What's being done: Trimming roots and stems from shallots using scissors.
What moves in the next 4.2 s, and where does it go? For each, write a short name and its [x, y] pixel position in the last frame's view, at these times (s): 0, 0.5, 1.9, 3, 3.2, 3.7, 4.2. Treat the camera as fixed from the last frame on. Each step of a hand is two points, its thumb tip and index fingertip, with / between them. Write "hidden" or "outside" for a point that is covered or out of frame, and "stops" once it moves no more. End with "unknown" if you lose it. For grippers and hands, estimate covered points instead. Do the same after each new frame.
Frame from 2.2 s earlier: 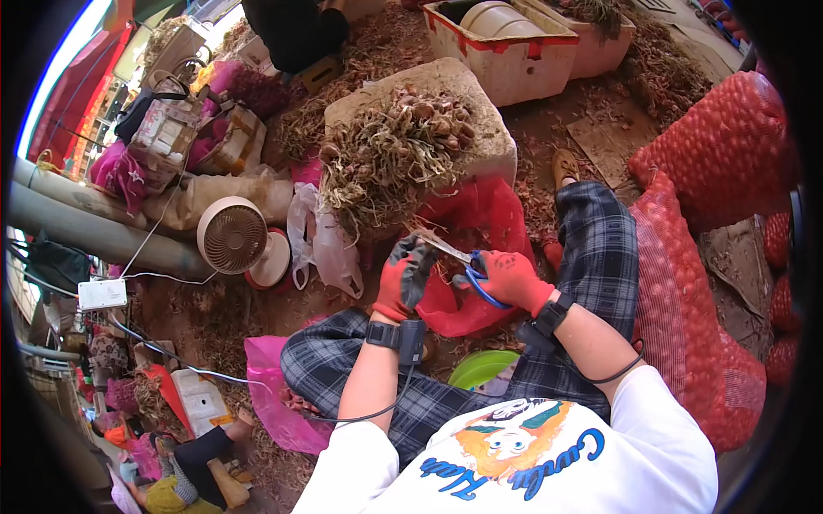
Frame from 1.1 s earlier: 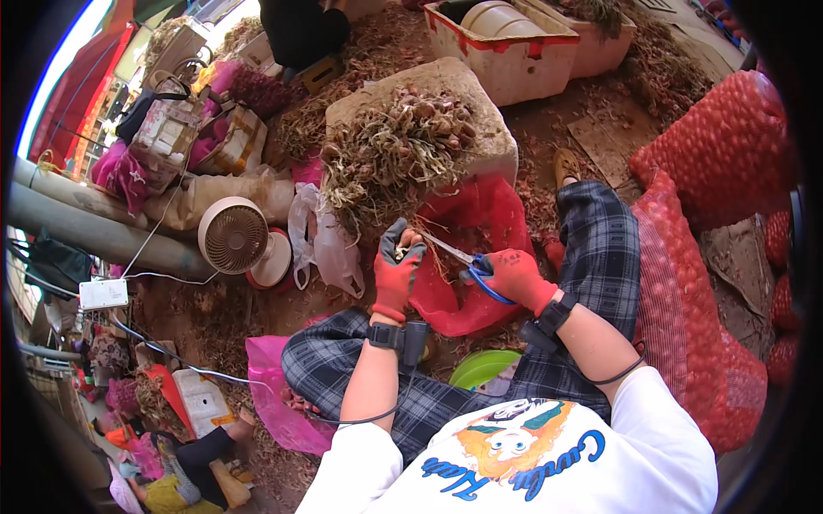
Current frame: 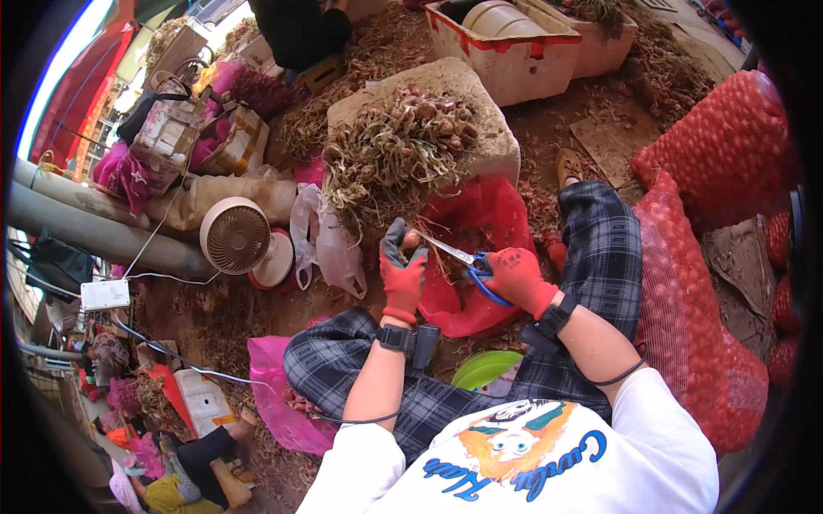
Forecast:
blue-handled scissors: [471, 261] [470, 261] [470, 244] [470, 245] [459, 259] [474, 246] [482, 230]
reddish shallot: [410, 240] [412, 243] [455, 266] stops
left hand: [424, 248]/[400, 221] [425, 249]/[403, 223] [448, 261]/[459, 261] [450, 260]/[459, 252] [451, 260]/[456, 253] [455, 264]/[457, 249] [461, 275]/[463, 255]
right hand: [467, 277]/[489, 266] [464, 281]/[486, 268] [465, 265]/[469, 269] [467, 268]/[467, 271] [463, 268]/[467, 266] [468, 267]/[466, 271] [466, 257]/[460, 258]

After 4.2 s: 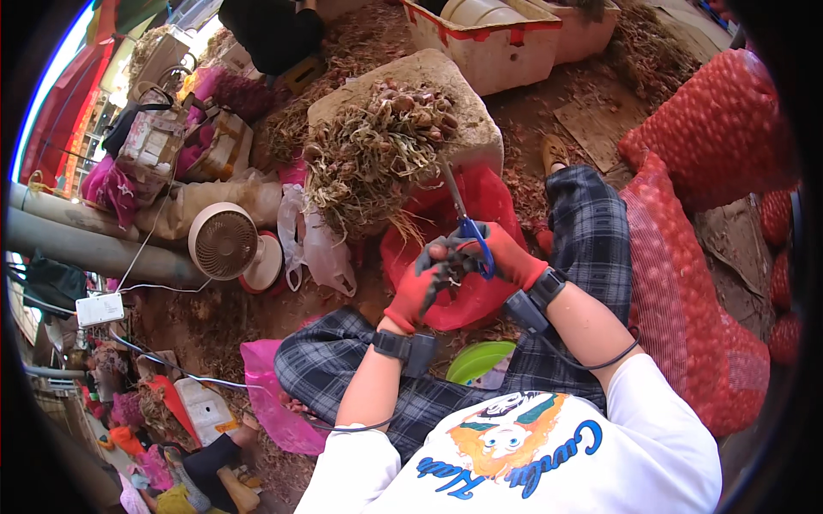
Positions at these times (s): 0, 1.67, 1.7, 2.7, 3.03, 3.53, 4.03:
blue-handled scissors: [464, 221] [464, 235] [463, 233] [467, 240] [461, 241] [476, 248] [461, 251]
reddish shallot: [440, 253] [386, 247] [378, 249] hidden hidden hidden [330, 280]
left hand: [447, 267]/[449, 246] [371, 245]/[389, 238] [359, 245]/[379, 238] [298, 338]/[295, 332] [294, 291]/[291, 277] [388, 292]/[380, 296] [321, 283]/[325, 275]
right hand: [449, 249]/[444, 250] [459, 255]/[472, 243] [459, 254]/[471, 240] [466, 260]/[479, 235] [457, 260]/[473, 237] [475, 265]/[483, 241] [464, 266]/[473, 241]

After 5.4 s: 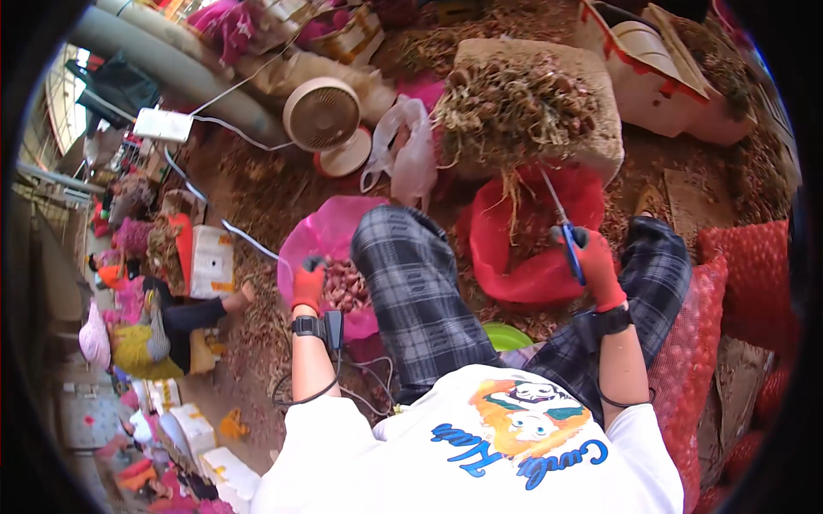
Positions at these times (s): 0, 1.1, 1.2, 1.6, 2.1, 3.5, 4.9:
blue-handled scissors: [566, 227] [585, 190] [583, 191] [575, 183] [577, 188] [565, 195] [548, 221]
shallot with dry stem: hidden hidden hidden hidden hidden [536, 211] [520, 198]
left hand: [326, 259]/[322, 256] [529, 161]/[512, 143] [523, 163]/[500, 137] [494, 184]/[498, 178] [525, 163]/[497, 139] [539, 226]/[545, 185] [510, 184]/[521, 187]
right hand: [557, 236]/[565, 241] [579, 202]/[586, 204] [574, 204]/[586, 202] [568, 197]/[578, 195] [570, 200]/[584, 198] [551, 218]/[550, 215] [545, 235]/[560, 232]

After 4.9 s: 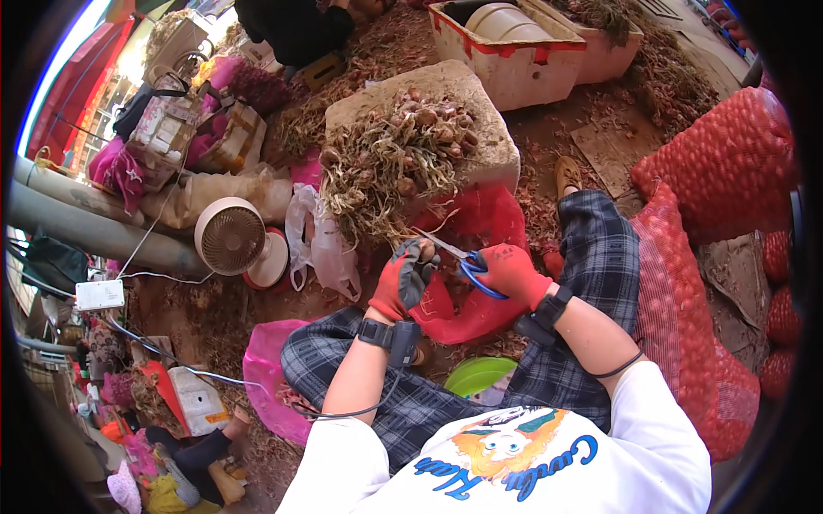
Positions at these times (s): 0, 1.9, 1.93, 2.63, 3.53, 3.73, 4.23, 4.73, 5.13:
blue-handled scissors: [463, 257] [447, 245] [450, 241] [452, 236] [474, 220] [465, 226] [465, 233] [456, 236] [472, 227]
shallot with dry stem: [426, 251] [436, 261] [438, 261] [444, 260] [451, 250] [449, 251] [440, 256] [449, 253] [459, 258]
left hand: [409, 242]/[423, 238] [431, 251]/[441, 253] [432, 252]/[442, 255] [439, 260]/[447, 256] [442, 252]/[452, 245] [447, 258]/[451, 243] [436, 252]/[442, 246] [440, 242]/[450, 237] [450, 251]/[458, 245]
right hand: [465, 274]/[481, 260] [448, 268]/[450, 258] [450, 267]/[453, 257] [450, 259]/[450, 256] [462, 248]/[458, 248] [458, 247]/[454, 246] [461, 247]/[455, 244] [456, 257]/[457, 257] [462, 245]/[459, 256]

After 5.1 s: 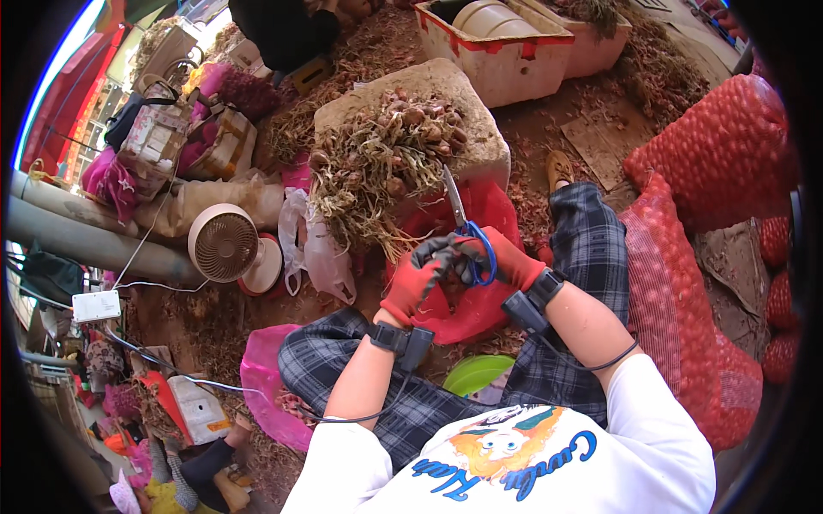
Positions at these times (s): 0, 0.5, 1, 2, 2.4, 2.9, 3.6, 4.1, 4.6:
blue-handled scissors: [463, 225] [458, 229] [461, 214] [445, 229] [458, 222] [443, 232] [459, 218] [447, 230] [455, 227]
shallot with dry stem: [451, 256] [453, 257] [449, 256] [439, 252] [432, 251] [437, 255] [436, 246] [434, 240] [423, 239]
left hand: [442, 250]/[450, 243] [436, 253]/[446, 251] [441, 245]/[449, 235] [443, 252]/[452, 244] [429, 242]/[444, 241] [432, 256]/[442, 251] [423, 242]/[431, 238] [431, 248]/[430, 235] [414, 238]/[419, 232]
right hand: [454, 243]/[451, 254] [452, 250]/[452, 252] [453, 242]/[449, 243] [450, 249]/[455, 237] [450, 241]/[453, 237] [442, 257]/[446, 252] [448, 235]/[445, 240] [442, 255]/[441, 243] [447, 246]/[451, 242]

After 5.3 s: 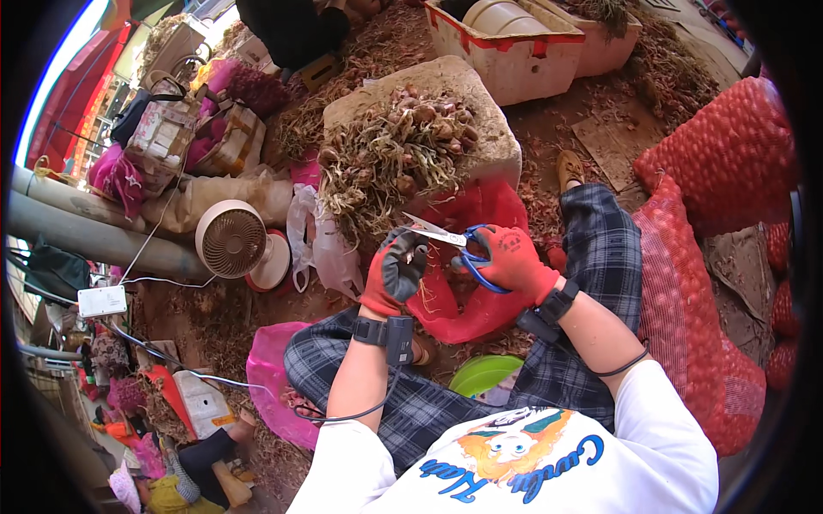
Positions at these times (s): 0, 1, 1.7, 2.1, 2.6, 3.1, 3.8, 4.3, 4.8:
blue-handled scissors: [462, 242] [470, 244] [470, 234] [463, 239] [491, 219] [471, 232] [464, 252] [467, 255] [472, 258]
shallot with dry stem: [413, 248] [403, 236] [265, 333] [448, 265] [459, 253] [420, 243] [415, 247] [416, 243] [418, 251]
left hand: [404, 235]/[407, 228] [410, 231]/[401, 218] [252, 318]/[266, 306] [435, 250]/[450, 236] [449, 261]/[446, 232] [406, 237]/[426, 231] [403, 240]/[418, 244] [419, 246]/[421, 237] [410, 258]/[411, 237]
right hand: [461, 262]/[476, 240] [468, 263]/[491, 253] [465, 252]/[476, 241] [455, 258]/[448, 255] [476, 238]/[470, 242] [460, 256]/[475, 235] [466, 268]/[483, 257] [462, 277]/[479, 265] [467, 277]/[480, 268]

